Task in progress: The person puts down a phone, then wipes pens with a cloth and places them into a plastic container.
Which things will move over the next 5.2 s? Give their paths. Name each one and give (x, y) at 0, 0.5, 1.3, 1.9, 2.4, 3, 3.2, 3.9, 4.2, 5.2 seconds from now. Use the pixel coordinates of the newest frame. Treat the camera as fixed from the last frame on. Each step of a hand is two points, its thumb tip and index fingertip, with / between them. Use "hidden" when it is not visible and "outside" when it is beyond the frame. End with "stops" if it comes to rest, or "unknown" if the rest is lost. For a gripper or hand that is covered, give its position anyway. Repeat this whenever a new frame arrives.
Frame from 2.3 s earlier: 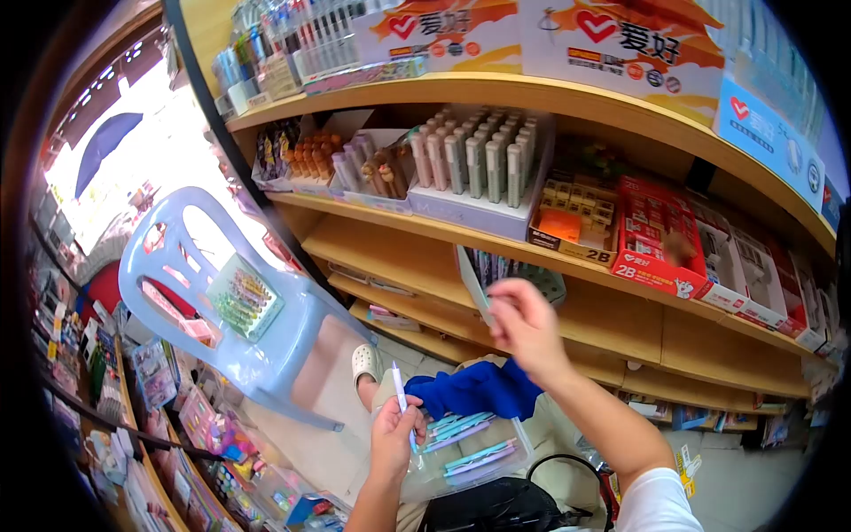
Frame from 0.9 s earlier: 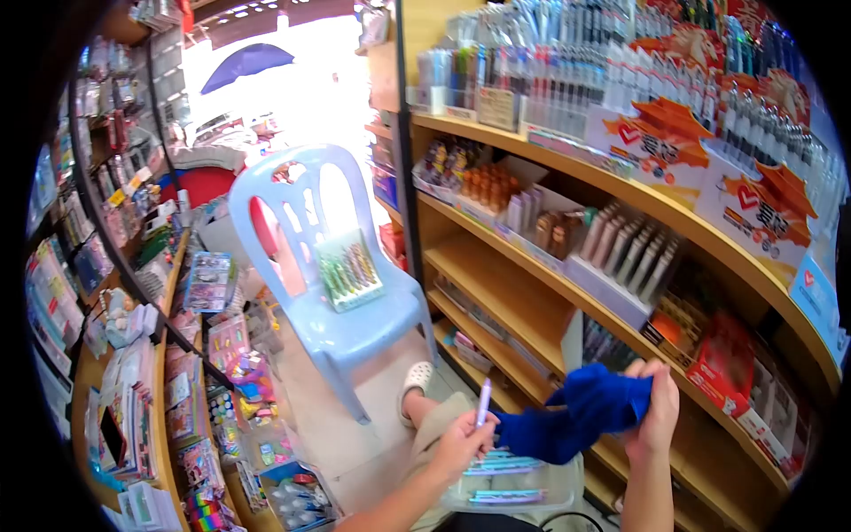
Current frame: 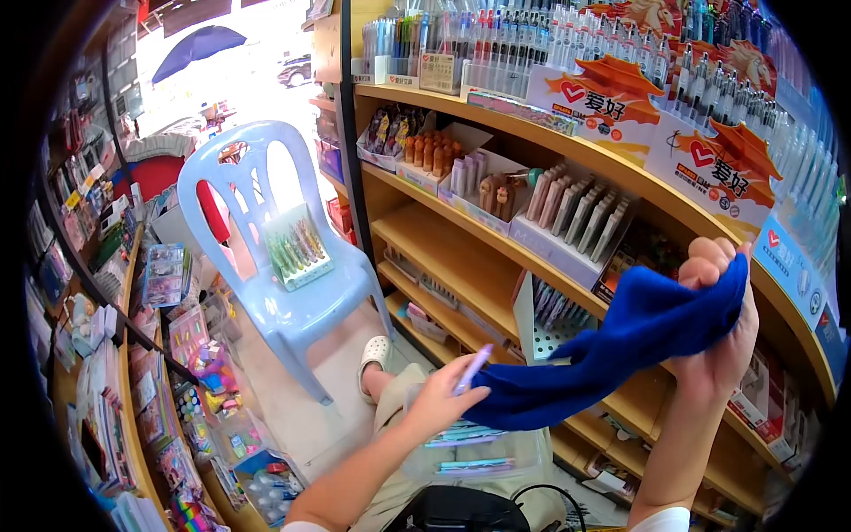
blue cloth: (618, 346) (539, 372) (500, 348) (505, 363) (503, 367) (499, 364) (499, 361) (494, 360) (507, 360) (505, 362)
lilac pen with teal clicker: (467, 379) (448, 298) (450, 300) (479, 364) (486, 374) (485, 373) (487, 376) (484, 377) (496, 375) (492, 376)
left hand: (485, 390)/(482, 369) (461, 313)/(464, 310) (463, 310)/(455, 302) (493, 364)/(490, 363) (490, 371)/(491, 367) (488, 376)/(486, 368) (492, 376)/(490, 370) (489, 374)/(490, 373) (498, 380)/(500, 384) (497, 379)/(500, 384)
right hand: (750, 246)/(737, 272) (717, 339)/(702, 357) (517, 295)/(504, 294) (496, 339)/(492, 350) (511, 333)/(501, 351) (510, 333)/(503, 349) (511, 335)/(502, 349) (500, 341)/(495, 350) (516, 333)/(508, 339) (512, 333)/(504, 333)

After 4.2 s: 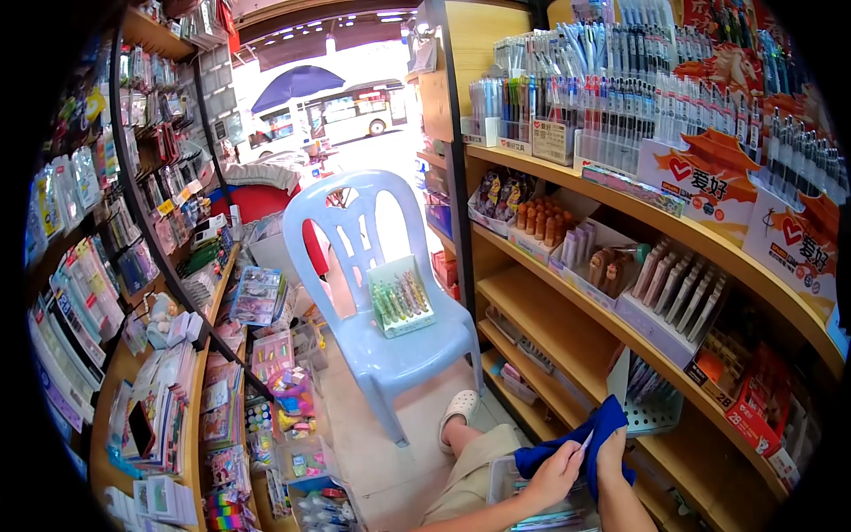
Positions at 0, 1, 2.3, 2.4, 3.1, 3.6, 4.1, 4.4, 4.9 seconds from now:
right hand: (608, 409)/(599, 414) (605, 408)/(597, 407) (606, 413)/(599, 416) (598, 419)/(590, 423) (621, 406)/(609, 407) (604, 419)/(599, 432) (623, 410)/(602, 414) (594, 422)/(588, 429) (635, 409)/(618, 411)

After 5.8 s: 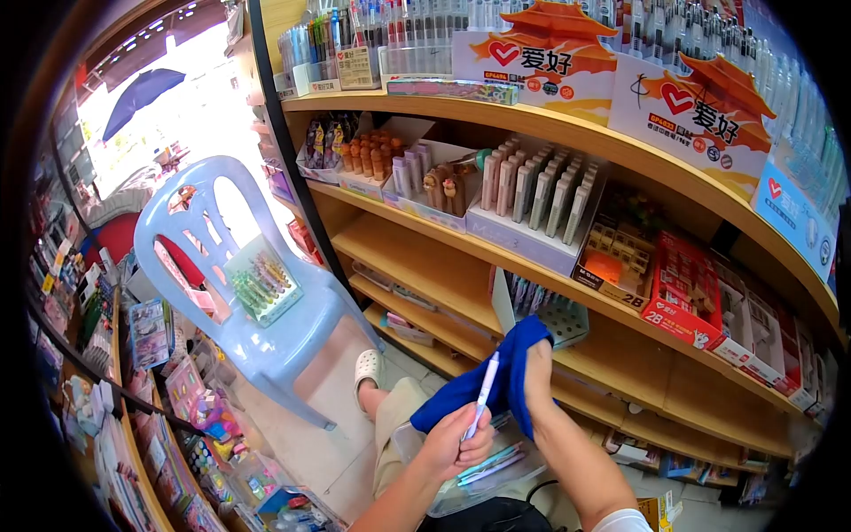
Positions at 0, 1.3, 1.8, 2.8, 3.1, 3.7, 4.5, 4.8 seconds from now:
blue cloth: (505, 372) (487, 386) (491, 385) (487, 391) (488, 391) (490, 390) (481, 395) (485, 396)
lilac pen with teal clicker: (483, 395) (464, 387) (467, 386) (466, 387) (465, 386) (461, 383) (461, 401) (460, 388)
left hand: (474, 406)/(481, 425) (454, 398)/(467, 419) (460, 398)/(472, 419) (456, 401)/(467, 419) (456, 399)/(468, 417) (451, 395)/(465, 409) (453, 394)/(466, 408) (450, 395)/(456, 415)
right hand: (519, 334)/(510, 340) (475, 370)/(473, 378) (484, 363)/(477, 367) (479, 381)/(470, 380) (476, 380)/(468, 376) (475, 380)/(469, 374) (469, 387)/(466, 384) (472, 384)/(464, 380)

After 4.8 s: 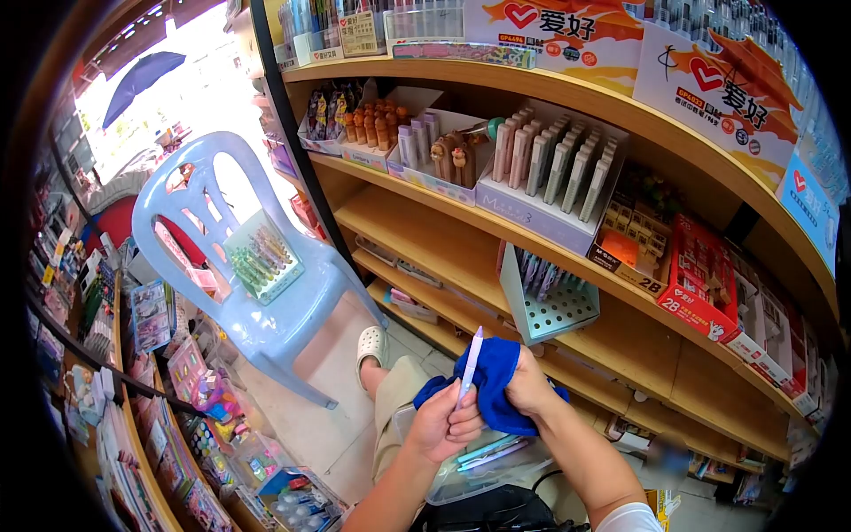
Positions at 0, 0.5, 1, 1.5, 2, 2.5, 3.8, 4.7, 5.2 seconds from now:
blue cloth: (493, 382) (490, 383) (490, 382) (491, 383) (491, 382) (489, 384) (485, 373) (487, 387) (478, 403)
lilac pen with teal clicker: (467, 372) (468, 371) (465, 374) (462, 369) (463, 369) (466, 372) hidden (420, 388) (418, 365)
left hand: (456, 380)/(462, 402) (456, 381)/(467, 392) (458, 378)/(469, 394) (448, 376)/(462, 397) (450, 377)/(456, 402) (453, 378)/(462, 401) (469, 383)/(480, 404) (351, 383)/(381, 356) (402, 361)/(407, 356)
right hand: (479, 368)/(471, 364) (481, 370)/(472, 368) (477, 377)/(469, 371) (480, 374)/(472, 369) (480, 369)/(471, 368) (480, 373)/(472, 373) (479, 360)/(474, 357) (475, 373)/(476, 369) (463, 403)/(458, 400)

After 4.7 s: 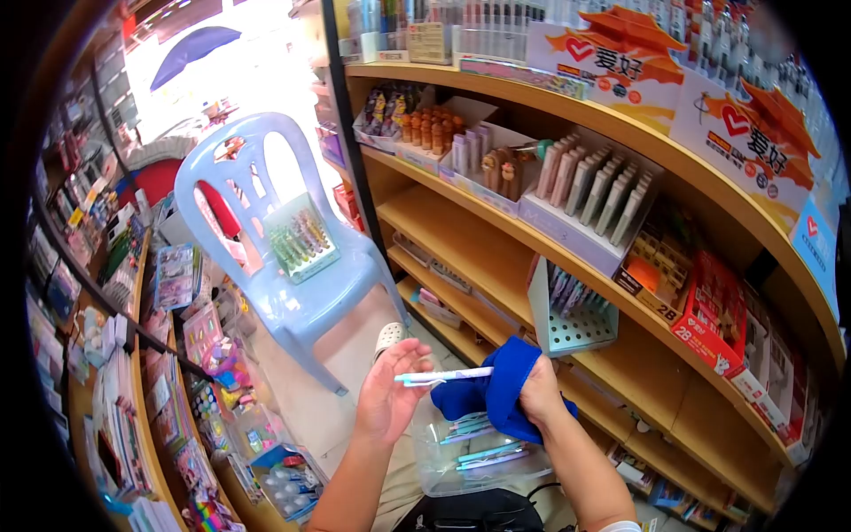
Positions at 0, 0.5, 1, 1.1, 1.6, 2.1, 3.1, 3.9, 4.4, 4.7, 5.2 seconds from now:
blue cloth: (505, 386) (491, 402) (492, 403) (490, 404) (494, 392) (491, 411) (485, 409) (485, 386) (489, 379) (481, 394) (483, 391)
lilac pen with teal clicker: (444, 376) (446, 355) (440, 368) (436, 366) (408, 371) (427, 362) (430, 361) (354, 367) (439, 378) (454, 374) (470, 374)
left hand: (382, 360)/(413, 341) (432, 348)/(438, 344) (441, 361)/(449, 347) (435, 359)/(445, 351) (396, 353)/(405, 357) (447, 361)/(443, 363) (446, 361)/(447, 361) (334, 340)/(359, 352) (448, 378)/(459, 380) (440, 382)/(468, 390) (464, 403)/(464, 394)
right hand: (496, 370)/(497, 367) (480, 398)/(477, 394) (483, 395)/(480, 390) (483, 392)/(478, 388) (501, 372)/(494, 364) (453, 404)/(445, 398) (463, 396)/(458, 395) (536, 345)/(525, 346) (537, 350)/(528, 346) (533, 401)/(533, 400) (471, 361)/(472, 365)

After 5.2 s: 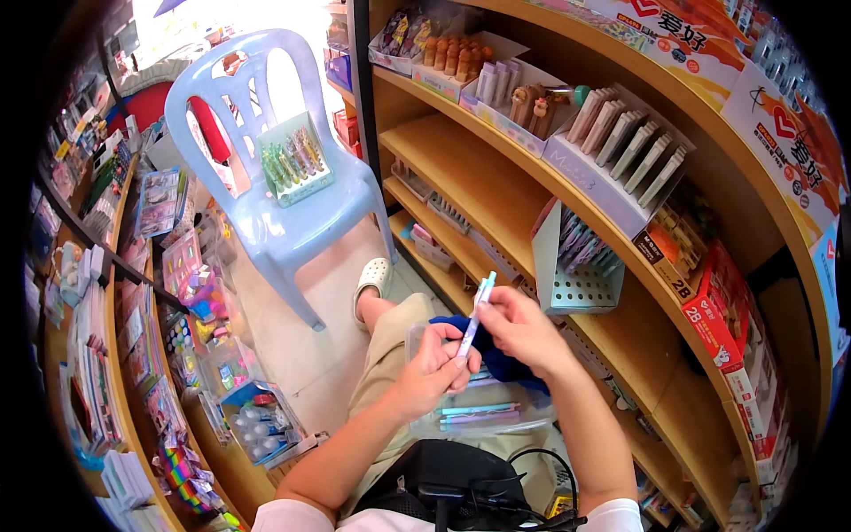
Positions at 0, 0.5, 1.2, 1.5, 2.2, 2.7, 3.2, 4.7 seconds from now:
lilac pen with teal clicker: (475, 319) (487, 322) (502, 326) (513, 320) (518, 326) (516, 324) (496, 338) (461, 316)
left hand: (465, 351)/(464, 342) (474, 360)/(475, 371) (476, 338)/(488, 366) (510, 357)/(500, 377) (517, 340)/(504, 379) (475, 339)/(482, 333) (499, 275)/(496, 293) (479, 298)/(460, 304)
right hand: (478, 305)/(477, 309) (485, 298)/(482, 316) (499, 295)/(503, 309) (502, 296)/(510, 314) (505, 295)/(513, 311) (504, 295)/(504, 308) (495, 297)/(485, 335) (457, 338)/(456, 336)

